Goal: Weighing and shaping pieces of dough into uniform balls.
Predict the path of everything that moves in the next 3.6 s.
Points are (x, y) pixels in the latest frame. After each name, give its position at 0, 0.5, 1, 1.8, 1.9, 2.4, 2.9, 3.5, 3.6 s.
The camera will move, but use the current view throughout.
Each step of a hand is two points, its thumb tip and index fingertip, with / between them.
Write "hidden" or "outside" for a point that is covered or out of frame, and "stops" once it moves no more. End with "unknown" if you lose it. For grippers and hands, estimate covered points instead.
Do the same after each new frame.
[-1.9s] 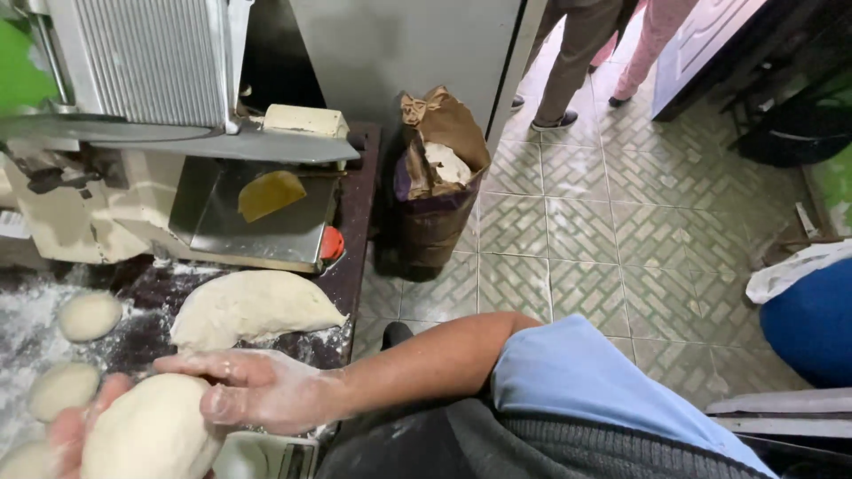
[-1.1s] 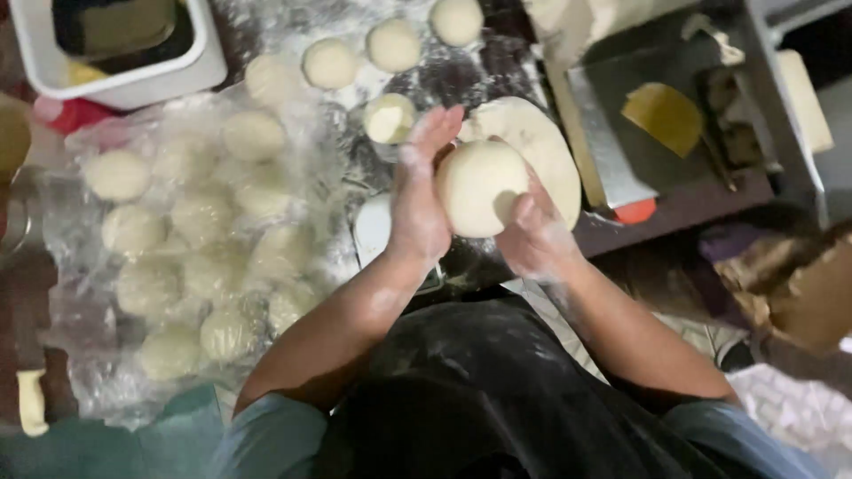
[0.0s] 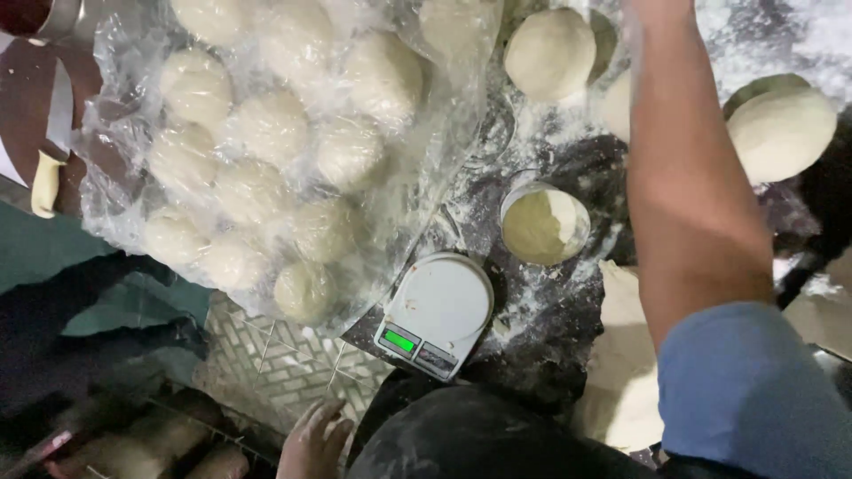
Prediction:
large slab of dough: (626, 359) (679, 341) (726, 374) (701, 386) (685, 371) stops
round dough portion: hidden hidden hidden (671, 269) (669, 278) (627, 375) (568, 345) (509, 284) (509, 284)
left hand: (347, 422)/(343, 403) (488, 310)/(497, 289) (686, 341)/(722, 274) (661, 293)/(691, 262) (657, 305)/(692, 265) (587, 397)/(671, 329) (567, 394)/(589, 313) (493, 279)/(502, 232) (471, 272)/(473, 227)
right hand: outside (656, 296)/(751, 240) (764, 328)/(788, 288) (625, 288)/(663, 264) (606, 280)/(663, 254) (775, 400)/(665, 352) (680, 391)/(595, 300) (584, 346)/(590, 322) (592, 338)/(593, 322)

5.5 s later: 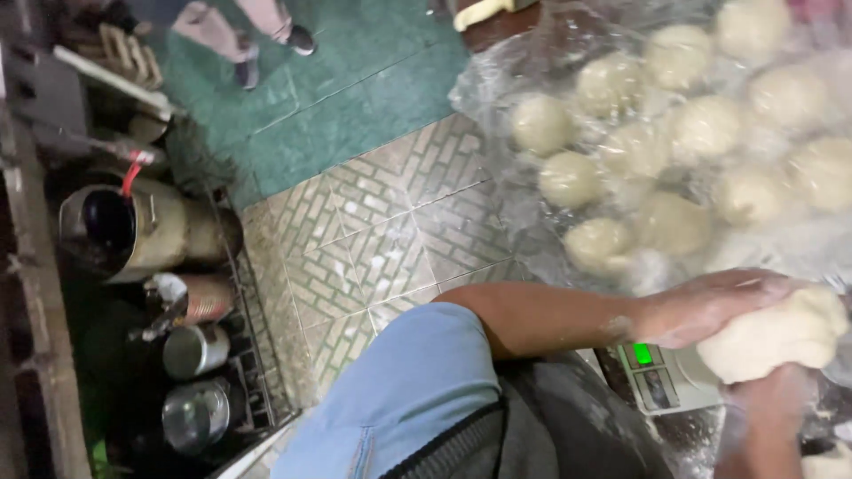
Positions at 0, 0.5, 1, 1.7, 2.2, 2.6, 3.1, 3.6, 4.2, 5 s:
round dough portion: (779, 335) (762, 392) outside outside outside outside outside outside outside outside
left hand: (770, 287)/(800, 291) (783, 417)/(816, 352) outside outside outside outside outside outside outside outside

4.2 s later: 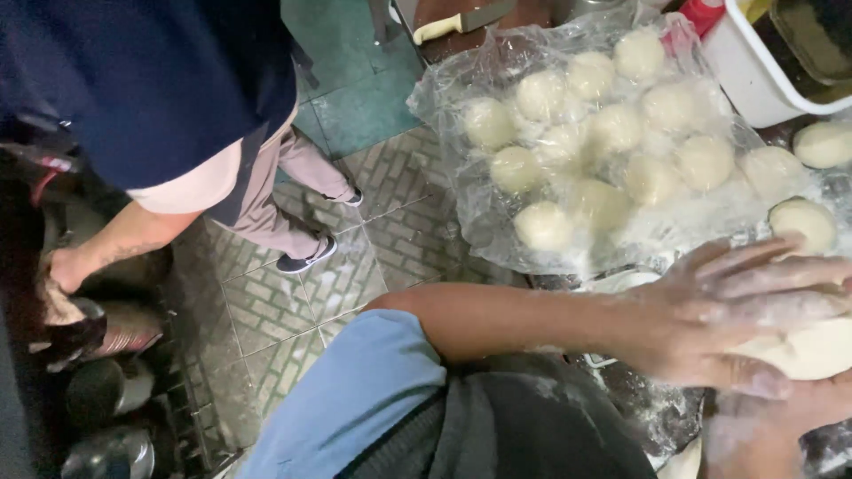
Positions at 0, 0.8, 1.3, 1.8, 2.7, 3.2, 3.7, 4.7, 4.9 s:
round dough portion: (805, 346) outside outside outside outside outside outside hidden hidden
left hand: (782, 360)/(823, 306) outside outside outside (827, 327)/(826, 326) outside/(843, 325) outside outside outside/(849, 158)
right hand: outside/(800, 283) outside outside outside outside outside outside (783, 372)/(837, 367) (789, 370)/(844, 365)

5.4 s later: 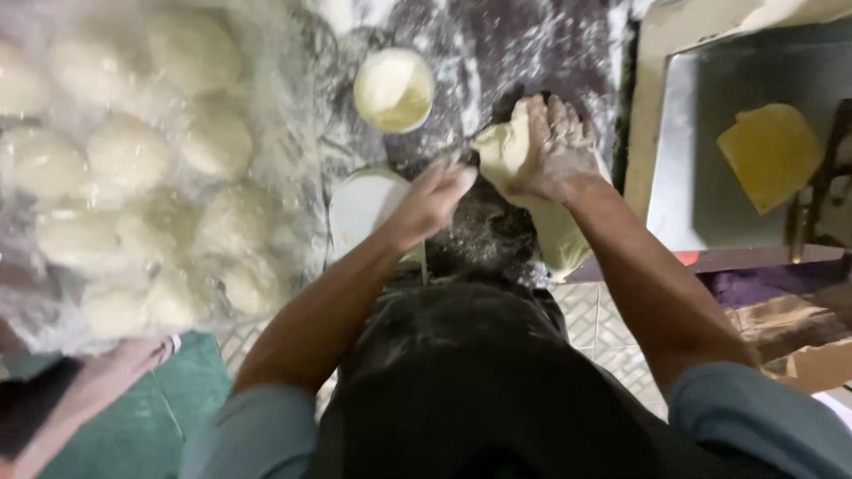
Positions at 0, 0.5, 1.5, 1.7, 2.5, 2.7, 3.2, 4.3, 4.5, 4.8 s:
large slab of dough: (543, 186) (589, 177) (567, 215) (568, 183) stops
round dough portion: hidden hidden (559, 129) (521, 202) (414, 214) (425, 198) (371, 226) stops
left hand: (464, 169)/(463, 154) (582, 175)/(575, 120) (541, 158)/(545, 89) (491, 236)/(504, 122) (413, 211)/(384, 139) (414, 215)/(412, 153) (327, 284)/(315, 254) (303, 289)/(292, 260) (318, 277)/(310, 248) (351, 246)/(341, 231)
right hand: (494, 184)/(536, 99) (602, 167)/(600, 96) (542, 146)/(567, 96) (653, 131)/(622, 55) (534, 193)/(492, 159) (554, 196)/(519, 181) (629, 246)/(618, 248) (486, 263)/(513, 220) stops

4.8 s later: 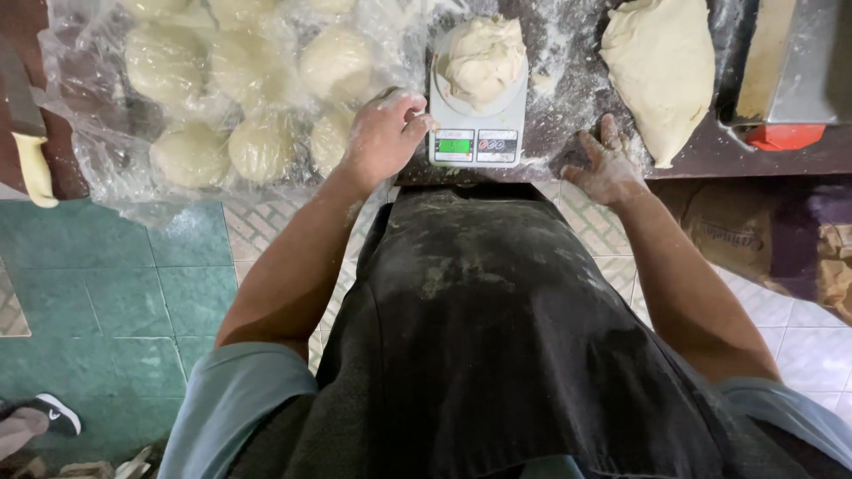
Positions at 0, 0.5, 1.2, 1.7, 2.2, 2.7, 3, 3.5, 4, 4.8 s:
round dough portion: (481, 60) (470, 43) (467, 41) (467, 41) (467, 41) outside (485, 8) outside outside (394, 127)
left hand: (432, 121)/(421, 109) (462, 77)/(445, 69) (460, 141)/(453, 93) (355, 125)/(350, 109) (373, 129)/(364, 112) (501, 82)/(485, 29) (461, 81)/(458, 54) (468, 58)/(467, 29) (497, 60)/(487, 5) (383, 111)/(368, 68)
right hand: (562, 172)/(584, 132) (461, 117)/(463, 42) (490, 126)/(475, 106) (653, 49)/(664, 18) (646, 65)/(657, 43) (640, 69)/(663, 23) (509, 88)/(511, 58) (488, 91)/(484, 58) (644, 46)/(651, 36) (672, 22)/(693, 12)

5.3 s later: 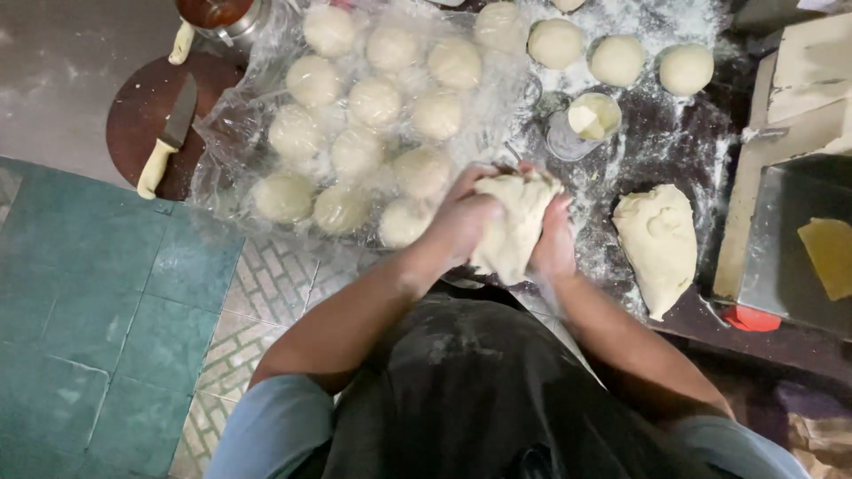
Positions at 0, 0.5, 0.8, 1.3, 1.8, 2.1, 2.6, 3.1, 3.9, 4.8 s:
round dough portion: (513, 222) (531, 238) (527, 227) (521, 227) (545, 235) (622, 223) (585, 229) (565, 293) (665, 226) (665, 128)
left hand: (498, 206)/(498, 173) (534, 200)/(540, 197) (512, 205)/(498, 179) (490, 207)/(503, 186) (510, 199)/(520, 184) (578, 257)/(573, 193) (534, 278)/(544, 191) (509, 278)/(557, 234) (645, 276)/(648, 210) (642, 136)/(620, 110)
right hand: (553, 183)/(532, 171) (572, 209)/(570, 172) (600, 201)/(553, 191) (586, 217)/(560, 191) (631, 233)/(574, 198) (717, 221)/(630, 182) (687, 247)/(607, 180) (646, 290)/(597, 182) (682, 231)/(626, 180) (685, 146)/(597, 111)

